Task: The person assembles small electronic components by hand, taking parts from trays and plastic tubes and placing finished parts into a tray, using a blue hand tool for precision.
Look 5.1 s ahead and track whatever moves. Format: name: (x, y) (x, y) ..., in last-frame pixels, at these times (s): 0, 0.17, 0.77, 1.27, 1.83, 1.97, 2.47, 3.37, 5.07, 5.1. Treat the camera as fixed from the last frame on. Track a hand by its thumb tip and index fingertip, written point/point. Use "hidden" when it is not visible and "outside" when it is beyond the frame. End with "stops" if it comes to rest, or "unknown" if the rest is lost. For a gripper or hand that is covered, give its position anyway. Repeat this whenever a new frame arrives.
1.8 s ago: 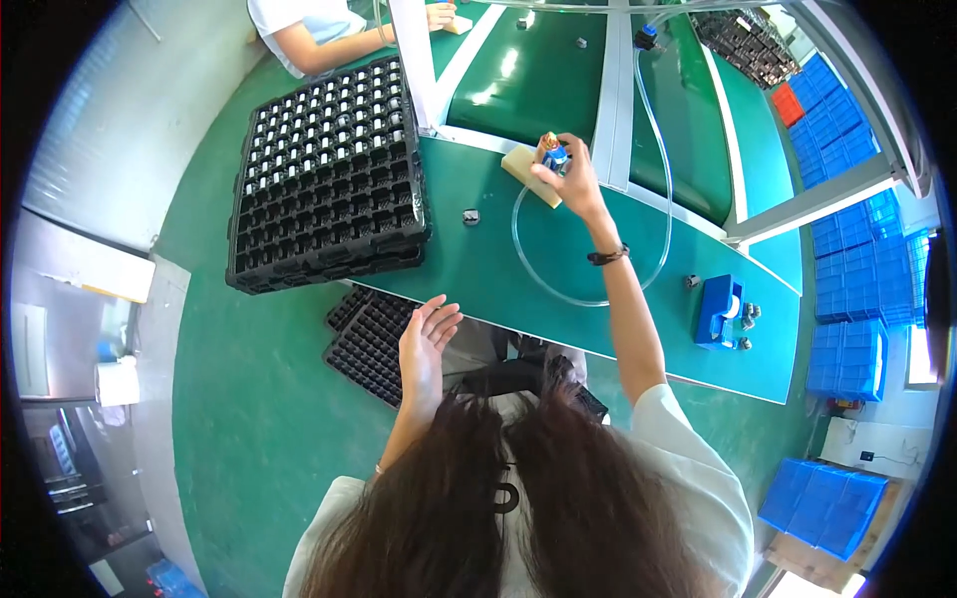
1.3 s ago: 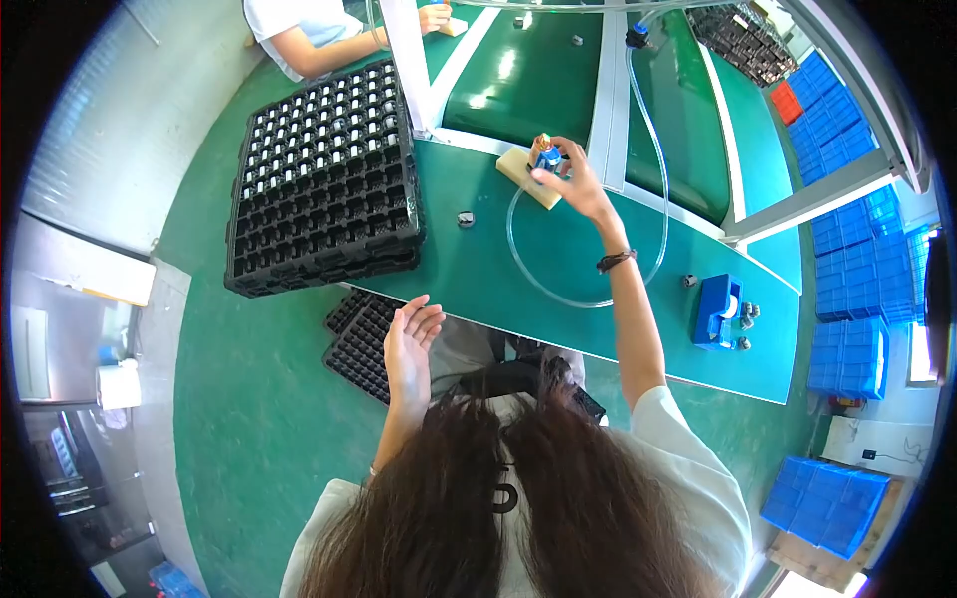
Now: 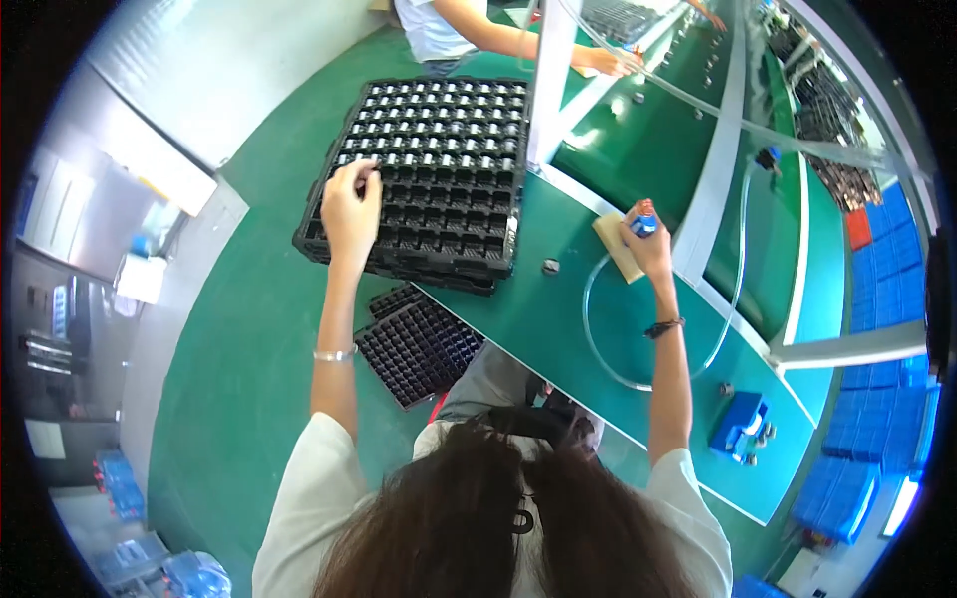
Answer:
blue and tan hand tool: (643, 223) (664, 182) (675, 160) (666, 201) (628, 324) (628, 327) (623, 337) (644, 231) (673, 183) (675, 178)
small metal component: hidden (442, 155) (496, 150) (541, 265) (595, 320) (599, 328) (593, 335) hidden hidden hidden
left hand: (382, 175)/(380, 168) (458, 155)/(454, 153) (486, 144)/(477, 154) (517, 239)/(551, 255) (590, 315)/(605, 295) (591, 324)/(607, 302) (595, 341)/(607, 308) (548, 324)/(562, 307) (487, 165)/(464, 163) (488, 166)/(464, 162)
right hand: (625, 220)/(634, 212) (645, 179)/(653, 179) (663, 157)/(676, 156) (690, 181)/(676, 181) (670, 304)/(641, 290) (670, 309)/(640, 297) (650, 321)/(628, 309) (625, 225)/(647, 219) (652, 181)/(662, 186) (655, 177)/(665, 181)

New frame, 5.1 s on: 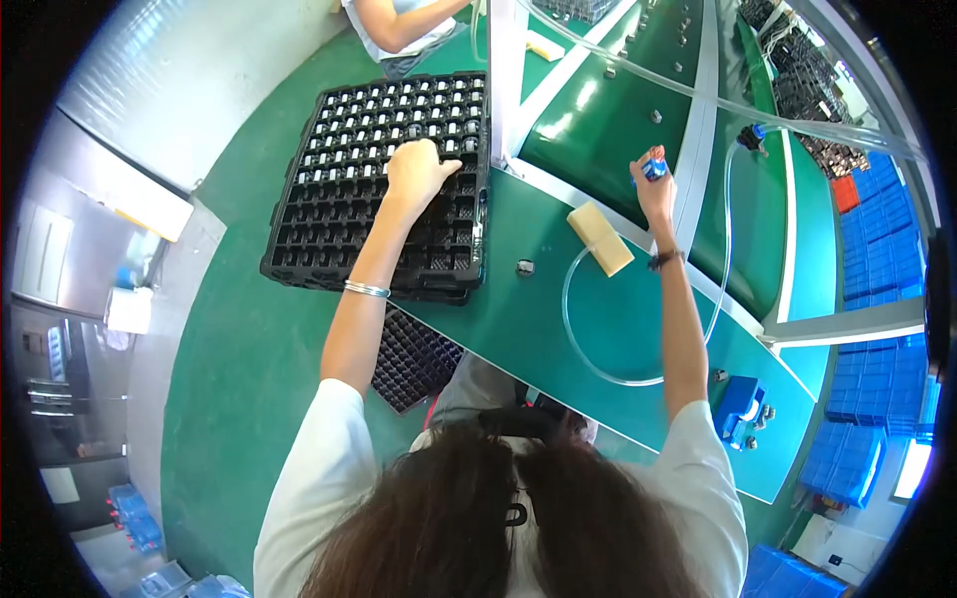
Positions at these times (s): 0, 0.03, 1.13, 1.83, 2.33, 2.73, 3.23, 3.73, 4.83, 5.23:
blue and tan hand tool: (653, 166) (655, 161) (627, 265) (611, 309) (606, 325) (640, 255) (621, 218) (619, 220) (653, 155) (653, 144)
small metal component: hidden hidden (542, 284) (574, 313) (570, 329) (619, 273) hidden hidden hidden hidden
left hand: (454, 165)/(430, 165) (456, 166)/(431, 164) (525, 248)/(566, 250) (573, 297)/(569, 257) (571, 316)/(576, 281) (536, 297)/(546, 282) (498, 313)/(521, 298) (450, 326)/(471, 308) (430, 167)/(414, 159) (419, 153)/(414, 145)
right hand: (632, 166)/(642, 170) (635, 161)/(645, 164) (666, 243)/(644, 237) (625, 304)/(606, 277) (610, 320)/(596, 297) (626, 246)/(629, 238) (595, 220)/(622, 209) (594, 228)/(626, 209) (629, 153)/(639, 160) (635, 141)/(648, 143)

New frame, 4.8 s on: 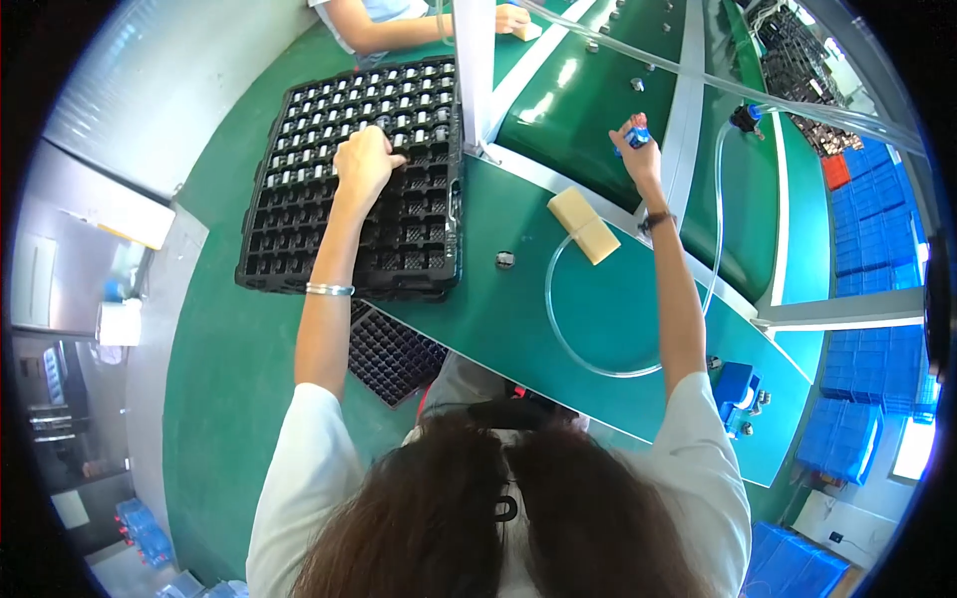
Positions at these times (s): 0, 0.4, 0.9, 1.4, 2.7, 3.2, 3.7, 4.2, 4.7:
blue and tan hand tool: (637, 135) (636, 123) (643, 121) (634, 228) (621, 332) (614, 288) (608, 209) (600, 211) (603, 202)
small metal component: hidden (391, 142) (462, 256) (534, 290) (572, 379) (578, 325) hidden hidden hidden
left hand: (400, 160)/(383, 154) (385, 148)/(381, 140) (461, 235)/(493, 230) (524, 258)/(553, 247) (576, 333)/(585, 313) (539, 300)/(552, 280) (498, 328)/(524, 310) (435, 342)/(461, 326) (386, 285)/(405, 277)
right hand: (612, 134)/(622, 141) (618, 120)/(631, 122) (625, 116)/(642, 118) (669, 208)/(650, 197) (649, 326)/(634, 295) (615, 278)/(613, 260) (586, 205)/(606, 196) (575, 238)/(620, 207) (581, 202)/(603, 195)

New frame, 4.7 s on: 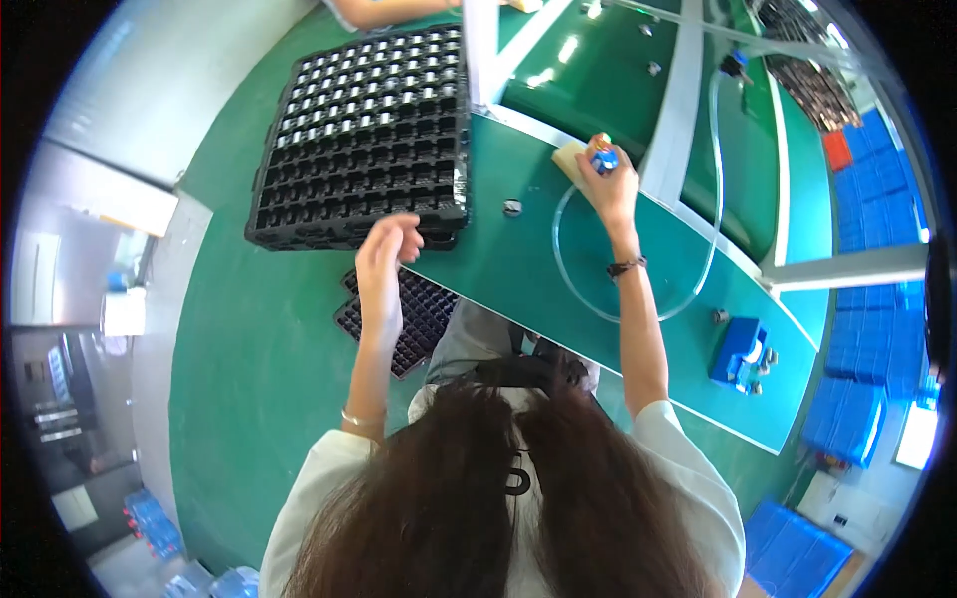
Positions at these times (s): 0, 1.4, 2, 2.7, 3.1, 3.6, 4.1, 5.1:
blue and tan hand tool: (604, 157) (652, 105) (611, 233) (594, 259) (615, 220) (605, 156) (600, 161) (632, 93)
small metal component: hidden (485, 181) (568, 226) (557, 259) (587, 221) hidden hidden hidden
left hand: (396, 226)/(415, 220) (484, 160)/(504, 169) (562, 220)/(579, 215) (561, 257)/(570, 243) (544, 230)/(550, 217) (510, 257)/(537, 246) (478, 271)/(508, 260) (374, 124)/(349, 126)
right hand: (583, 157)/(604, 151) (655, 90)/(651, 97) (640, 221)/(608, 202) (616, 244)/(591, 234) (628, 204)/(608, 206) (587, 155)/(600, 156) (575, 168)/(612, 150) (615, 88)/(627, 91)

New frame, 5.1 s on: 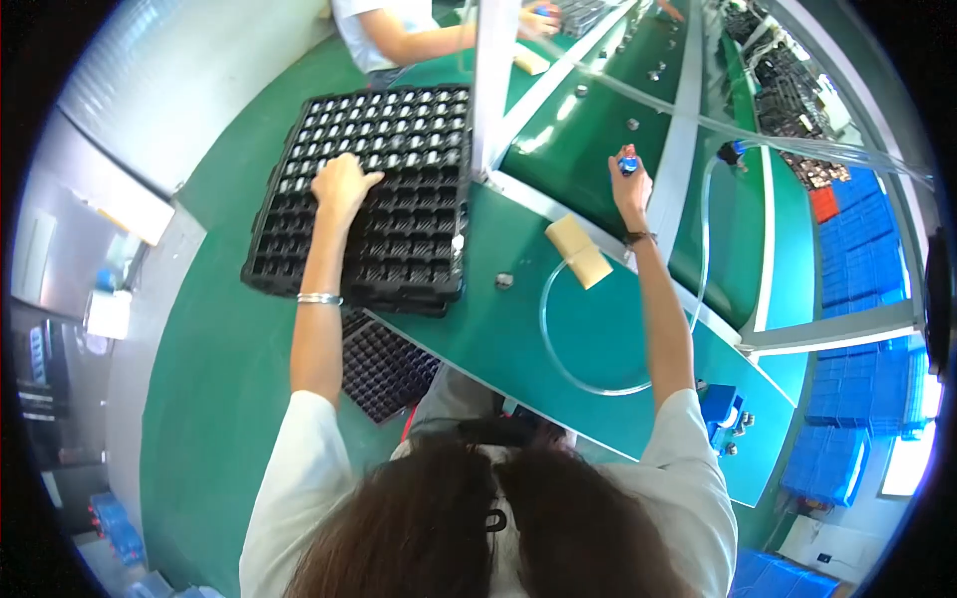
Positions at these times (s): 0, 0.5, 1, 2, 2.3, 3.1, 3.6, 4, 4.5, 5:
blue and tan hand tool: (628, 163) (635, 154) (642, 194) (581, 333) (607, 260) (585, 304) (595, 327) (592, 335) (596, 343) (600, 349)
small metal component: hidden (355, 178) (476, 277) (549, 329) (581, 263) (553, 301) (557, 322) (557, 328) (563, 338) (565, 343)
left hand: (376, 178)/(352, 177) (360, 164)/(348, 172) (462, 258)/(493, 272) (547, 325)/(557, 316) (491, 273)/(497, 257) (544, 302)/(555, 297) (556, 333)/(557, 325) (556, 338)/(560, 331) (563, 350)/(566, 341) (565, 355)/(565, 343)
right hand: (612, 158)/(624, 161) (621, 149)/(634, 151) (652, 181)/(644, 185) (590, 320)/(570, 302) (605, 251)/(593, 255) (604, 290)/(581, 280) (615, 316)/(595, 297) (607, 325)/(590, 307) (616, 334)/(597, 314) (620, 340)/(605, 321)

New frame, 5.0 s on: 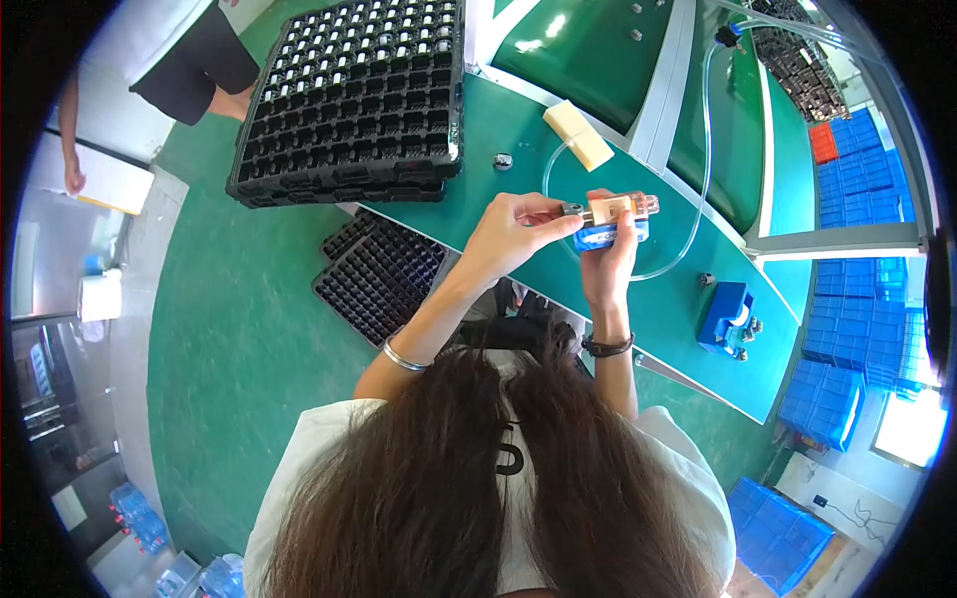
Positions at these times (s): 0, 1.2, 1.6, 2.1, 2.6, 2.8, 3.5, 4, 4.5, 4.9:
blue and tan hand tool: (610, 221) (612, 181) (599, 126) (595, 120) (594, 118) (589, 114) (596, 120) (592, 117) (604, 115) (630, 71)
small metal component: (573, 214) (586, 176) hidden hidden hidden hidden hidden hidden hidden hidden
left hand: (574, 224)/(572, 216) (558, 193)/(566, 193) (456, 154)/(484, 152) (394, 186)/(422, 180) (394, 194)/(421, 190) (400, 195)/(428, 192) (407, 203)/(431, 200) (402, 193)/(423, 191) (343, 74)/(324, 74) (341, 80)/(324, 80)
right hand: (631, 209)/(613, 193) (615, 172)/(602, 167) (581, 121)/(595, 122) (573, 125)/(604, 117) (580, 122)/(601, 122) (575, 118)/(594, 120) (583, 127)/(600, 131) (577, 122)/(599, 125) (580, 109)/(588, 113) (611, 65)/(625, 66)

